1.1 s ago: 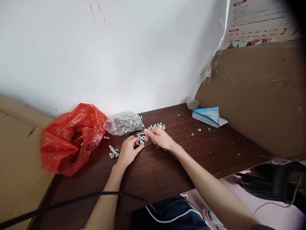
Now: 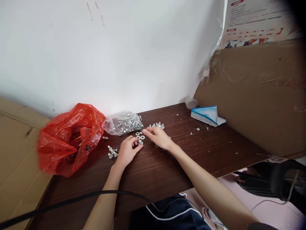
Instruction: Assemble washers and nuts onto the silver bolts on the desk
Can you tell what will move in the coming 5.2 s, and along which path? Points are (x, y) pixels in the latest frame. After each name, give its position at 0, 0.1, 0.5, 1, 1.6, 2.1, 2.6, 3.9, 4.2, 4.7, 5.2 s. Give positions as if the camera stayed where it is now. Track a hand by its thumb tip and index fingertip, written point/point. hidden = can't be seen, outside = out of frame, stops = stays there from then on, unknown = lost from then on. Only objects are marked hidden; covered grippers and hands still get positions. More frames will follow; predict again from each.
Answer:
right hand: (143, 130)/(142, 136) (142, 131)/(143, 141) (142, 131)/(143, 139) (141, 132)/(143, 142) (142, 133)/(147, 143) (143, 131)/(148, 140) (141, 136)/(143, 145) (141, 138)/(145, 146) (144, 132)/(143, 136) (142, 130)/(145, 140) (144, 128)/(148, 142)

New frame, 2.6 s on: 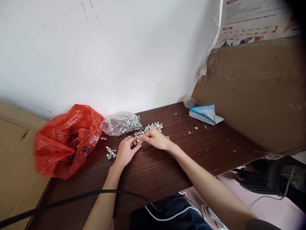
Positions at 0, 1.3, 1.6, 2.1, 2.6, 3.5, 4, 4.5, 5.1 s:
right hand: (139, 136)/(141, 145) (139, 138)/(143, 146) (142, 132)/(141, 136) (140, 131)/(143, 140) (142, 128)/(146, 142) (143, 129)/(140, 134) (141, 134)/(139, 139) (141, 136)/(143, 147) (140, 135)/(139, 142)

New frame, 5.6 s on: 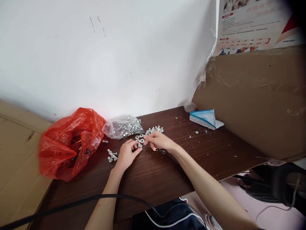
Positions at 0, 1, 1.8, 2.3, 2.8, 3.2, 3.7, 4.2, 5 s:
right hand: (142, 137)/(143, 146) (140, 142)/(143, 150) (140, 144)/(140, 149) stops

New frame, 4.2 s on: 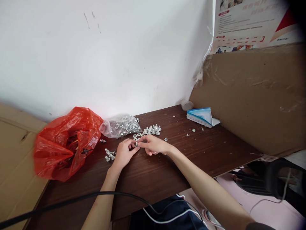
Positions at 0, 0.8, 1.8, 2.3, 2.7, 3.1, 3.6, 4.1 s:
right hand: (139, 143)/(138, 146) (139, 143)/(139, 147) (139, 143)/(139, 147) (139, 144)/(139, 147) (139, 143)/(141, 147) (139, 143)/(138, 146) (136, 146)/(136, 146) (138, 138)/(136, 140)

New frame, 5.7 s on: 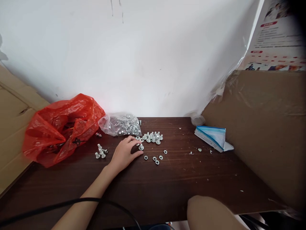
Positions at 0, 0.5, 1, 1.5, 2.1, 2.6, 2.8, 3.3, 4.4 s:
silver bolt with washer: (141, 147) (138, 143) (135, 139) stops
left hand: (142, 150)/(142, 145) (142, 144)/(142, 143) (133, 141)/(135, 137) (131, 138)/(134, 139) (133, 140)/(133, 140) (135, 139)/(135, 141) (135, 139)/(134, 138) (134, 139)/(134, 139) (137, 141)/(135, 139)

